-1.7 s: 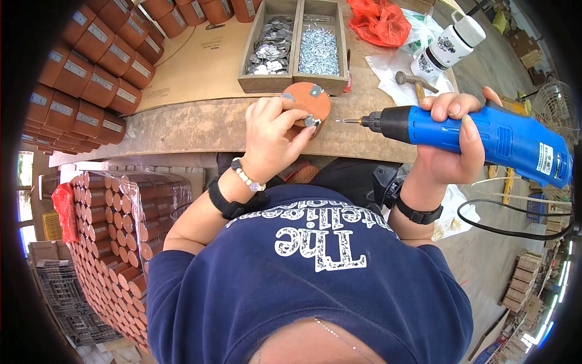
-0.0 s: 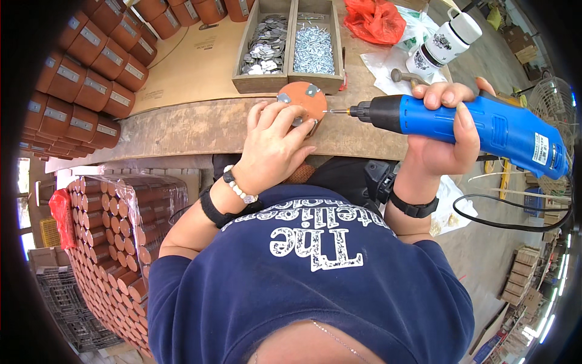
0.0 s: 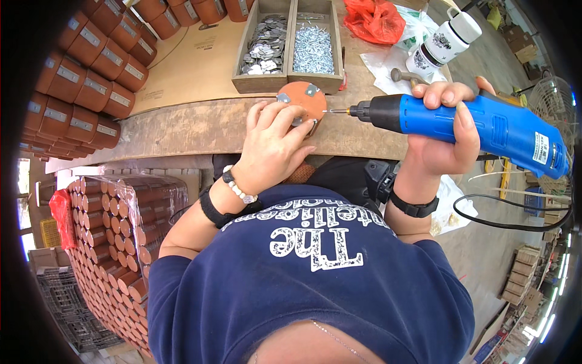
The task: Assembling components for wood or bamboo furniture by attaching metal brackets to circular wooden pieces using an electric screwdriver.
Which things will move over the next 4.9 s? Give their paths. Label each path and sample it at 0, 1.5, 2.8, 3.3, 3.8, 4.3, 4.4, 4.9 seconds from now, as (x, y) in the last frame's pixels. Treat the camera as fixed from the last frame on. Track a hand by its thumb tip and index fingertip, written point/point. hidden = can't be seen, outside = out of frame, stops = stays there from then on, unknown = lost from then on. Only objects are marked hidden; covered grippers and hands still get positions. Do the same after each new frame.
blue electric screwdriver: (468, 126) (466, 122) (443, 91) (435, 72) (414, 36) (398, 30) (397, 26) (360, 38)
left hand: (305, 149)/(313, 124) (303, 127)/(304, 112) (309, 128)/(304, 118) stops
right hand: (463, 115)/(483, 75) (458, 112)/(477, 73) (386, 77)/(422, 37) (361, 70)/(392, 23) (325, 58)/(337, 47) (317, 56)/(329, 50) (319, 55)/(332, 49) (307, 54)/(333, 20)

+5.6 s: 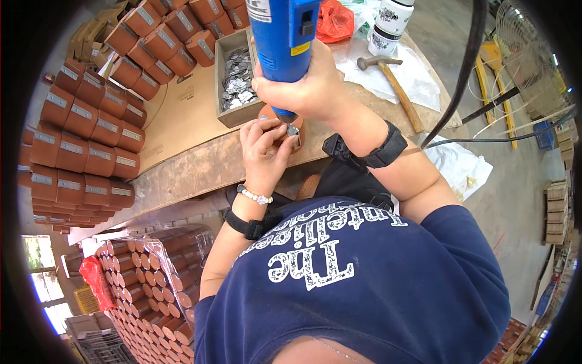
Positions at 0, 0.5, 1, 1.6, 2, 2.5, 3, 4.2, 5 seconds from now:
brown wooden cylinder with metal brackets: (280, 123) (283, 122) (284, 123) (284, 124) (284, 124) (283, 124) (285, 125) (268, 129) (283, 121)
blue electric screwdriver: (283, 41) (323, 41) (338, 65) (326, 65) stops
red-handled hand tool: hidden hidden (304, 69) (304, 69) (304, 69) (304, 69) (304, 69) (317, 79) (294, 86)
left hand: (290, 139)/(285, 130) (289, 138)/(283, 128) (284, 151)/(265, 110) (280, 147)/(262, 118) (285, 148)/(266, 117) (287, 146)/(264, 121) (267, 128)/(263, 119) (281, 146)/(256, 115) (302, 140)/(284, 122)
right hand: (257, 86)/(260, 48) (302, 25)/(311, 15) (326, 73)/(336, 60) (297, 100)/(292, 89) (292, 105)/(292, 101) (286, 101)/(292, 101) (288, 101)/(293, 100) (325, 90)/(319, 81) (318, 60)/(319, 54)

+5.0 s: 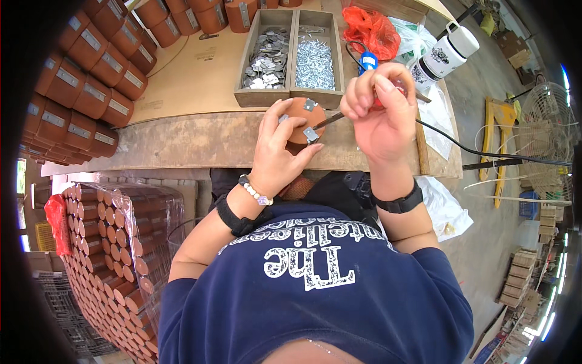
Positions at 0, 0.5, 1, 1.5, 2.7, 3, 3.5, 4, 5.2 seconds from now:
red-handled hand tool: (356, 107) (342, 112) (318, 120) (301, 113) (403, 99) (358, 69) (346, 92) stops
left hand: (315, 147)/(304, 123) (313, 143)/(301, 124) (317, 145)/(304, 129) (317, 145)/(302, 130) (310, 143)/(303, 130) (309, 146)/(287, 105) (315, 147)/(301, 122) (306, 146)/(286, 110) (289, 137)/(278, 116)
right hand: (382, 84)/(384, 78) (376, 70)/(356, 100) (343, 95)/(349, 115) (325, 86)/(321, 64) (410, 122)/(413, 114) (359, 77)/(363, 77) (377, 115)/(378, 114) (340, 128)/(338, 114) (313, 120)/(315, 103)

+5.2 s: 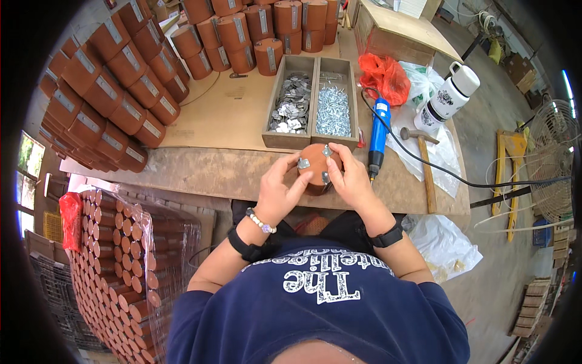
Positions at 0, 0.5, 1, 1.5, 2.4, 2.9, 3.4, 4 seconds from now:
brown wooden cylinder with metal brackets: (317, 167) (316, 166) (322, 170) (274, 62) (266, 29) stops
left hand: (309, 177)/(300, 157) (305, 169)/(297, 153) (323, 195)/(307, 160) (268, 92)/(249, 67) (274, 45)/(249, 35) (277, 52)/(249, 39) (252, 72)/(228, 58) (182, 231)/(171, 228)
right hand: (331, 162)/(333, 147) (330, 158)/(333, 144) (367, 199)/(365, 191) (348, 204)/(348, 201) (350, 204)/(351, 202) (348, 205)/(351, 203) (347, 200)/(350, 198) (354, 205)/(355, 196)

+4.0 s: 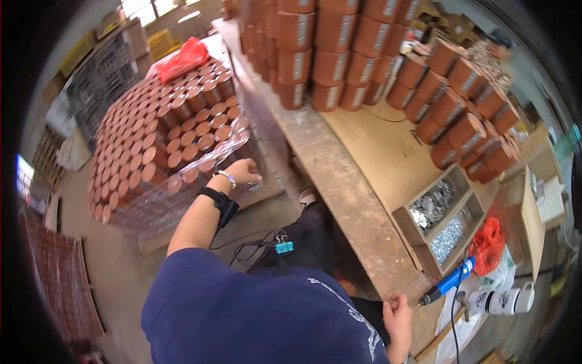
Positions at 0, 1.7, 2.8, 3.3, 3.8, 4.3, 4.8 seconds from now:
clear plastic stretch wrap: (207, 171) (197, 178) (208, 189) (206, 189) (206, 190) (206, 194) (199, 188)
left hand: (259, 179)/(252, 166) (198, 170)/(189, 162) (231, 163)/(227, 168) (228, 164)/(225, 166) (230, 164)/(229, 162) (238, 177)/(241, 179) (247, 223)/(247, 222)
right hand: (386, 303)/(393, 299) (373, 270)/(385, 268) (370, 269)/(383, 268) (367, 272)/(380, 270) (355, 246)/(365, 236) (316, 229)/(324, 218) (340, 250)/(347, 240)

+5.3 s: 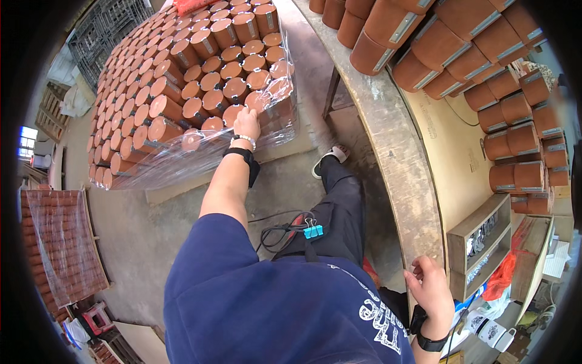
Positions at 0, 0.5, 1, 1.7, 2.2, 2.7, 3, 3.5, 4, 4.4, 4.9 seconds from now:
clear plastic stretch wrap: (223, 144) (224, 152) (225, 159) (225, 160) (220, 153) (221, 157) (223, 153) (222, 152) (222, 153) (235, 148) (244, 146)
left hand: (258, 121)/(253, 113) (267, 133)/(260, 129) (272, 143)/(267, 143) (251, 171)/(246, 174) (265, 130)/(258, 117) (266, 139)/(262, 132) (291, 200)/(281, 200) (277, 93)/(265, 84) (286, 100)/(276, 96) (304, 113)/(297, 103) (312, 114)/(303, 103)
right hand: (408, 275)/(415, 265) (409, 273)/(416, 265) (408, 279)/(416, 269) (412, 288)/(420, 281) (411, 287)/(419, 282) (409, 288)/(418, 281) (409, 288)/(417, 282) (408, 293)/(417, 287) (411, 292)/(419, 287) (410, 292)/(418, 286) (415, 300)/(423, 295)

